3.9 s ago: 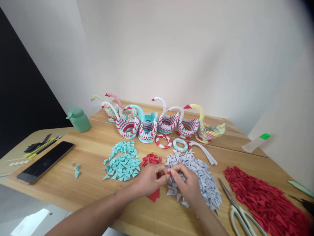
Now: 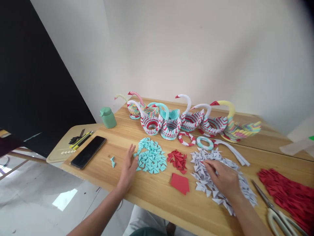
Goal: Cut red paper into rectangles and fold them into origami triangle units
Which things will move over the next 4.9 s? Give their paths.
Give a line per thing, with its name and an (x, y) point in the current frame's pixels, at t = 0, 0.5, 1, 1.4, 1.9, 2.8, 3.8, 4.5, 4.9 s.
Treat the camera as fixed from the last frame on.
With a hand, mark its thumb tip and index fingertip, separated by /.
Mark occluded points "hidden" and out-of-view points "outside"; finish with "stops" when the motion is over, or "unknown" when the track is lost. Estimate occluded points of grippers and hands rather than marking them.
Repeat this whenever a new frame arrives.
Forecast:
small red paper piece: (204, 162) (203, 172) (209, 167) (207, 171) (204, 165) (201, 164) (200, 164) (201, 162) (200, 168)
left hand: (138, 155)/(133, 143) (187, 174)/(187, 160) (206, 168)/(204, 173) (209, 173)/(204, 171) (204, 168)/(200, 161) (200, 164)/(196, 171) (202, 168)/(200, 174) (203, 165)/(197, 168) (200, 166)/(197, 168)
right hand: (206, 165)/(204, 163) (208, 171)/(204, 173) (215, 168)/(212, 170) (212, 169)/(208, 171) (211, 170)/(209, 170) (210, 168)/(205, 167) (208, 167)/(207, 170) (203, 169)/(201, 157) (206, 167)/(204, 167)

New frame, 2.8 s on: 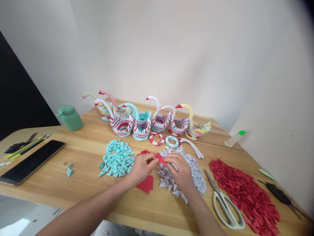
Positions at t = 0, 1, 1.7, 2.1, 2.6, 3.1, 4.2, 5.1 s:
small red paper piece: (160, 159) (160, 159) (161, 157) (160, 163) (160, 163) (158, 163) (157, 162) (164, 167)
left hand: (159, 159)/(157, 166) (161, 162)/(160, 168) (161, 159)/(158, 163) (160, 161)/(158, 164) (159, 160)/(158, 165) (158, 159)/(157, 164) (159, 157)/(156, 161) (161, 167)/(160, 170)
right hand: (167, 162)/(163, 161) (166, 161)/(167, 164) (162, 163)/(162, 152) (165, 162)/(164, 162) (165, 162)/(163, 163) (167, 163)/(161, 161) (168, 157)/(162, 154) (164, 160)/(165, 166)

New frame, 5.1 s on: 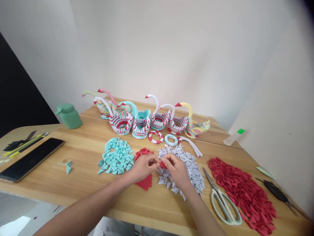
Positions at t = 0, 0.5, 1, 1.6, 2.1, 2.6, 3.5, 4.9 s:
small red paper piece: (163, 165) (162, 160) (162, 160) (164, 160) (162, 157) (161, 157) (162, 161) (158, 162)

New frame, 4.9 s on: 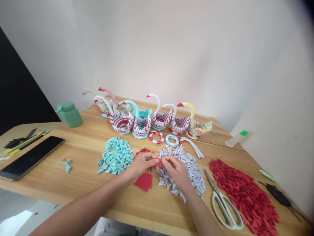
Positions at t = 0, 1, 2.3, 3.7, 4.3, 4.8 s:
right hand: (164, 160)/(162, 164) (162, 161)/(161, 164) (161, 162)/(162, 165) (164, 162)/(160, 165) (163, 162)/(164, 161) (162, 162)/(159, 157)

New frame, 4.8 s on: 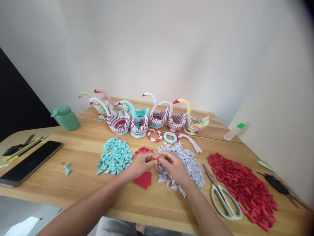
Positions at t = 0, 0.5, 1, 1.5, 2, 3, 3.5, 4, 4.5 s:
left hand: (159, 162)/(158, 165) (157, 161)/(156, 164) (156, 159)/(157, 161) (157, 156)/(155, 166) (156, 154)/(155, 161) (161, 162)/(159, 166) (159, 161)/(157, 161) stops
right hand: (160, 159)/(157, 155) (161, 157)/(158, 158) (160, 156)/(159, 160) (160, 157)/(160, 161) (164, 154)/(165, 161) (161, 158)/(162, 164) (164, 155)/(165, 164) (162, 157)/(164, 167) (163, 156)/(163, 167)

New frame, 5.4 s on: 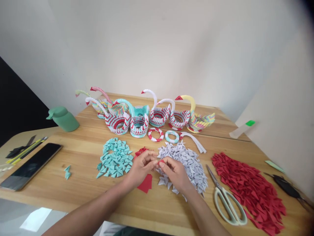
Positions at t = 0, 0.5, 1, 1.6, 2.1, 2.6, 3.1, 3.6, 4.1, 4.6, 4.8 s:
left hand: (159, 161)/(157, 157) (157, 159)/(153, 163) (162, 160)/(158, 164) (165, 157)/(160, 161) (164, 159)/(161, 164) (163, 159)/(160, 162) (161, 157)/(160, 163) (164, 158)/(161, 157) (164, 158)/(162, 157) (166, 161)/(163, 155) (163, 161)/(163, 152)
right hand: (160, 163)/(162, 170) (163, 159)/(162, 166) (165, 160)/(165, 165) (167, 159)/(166, 163) (166, 159)/(167, 165) (171, 156)/(166, 160) (168, 158)/(165, 160) (167, 158)/(164, 157) (168, 159)/(165, 155) (167, 159)/(165, 158) (167, 159)/(164, 159)

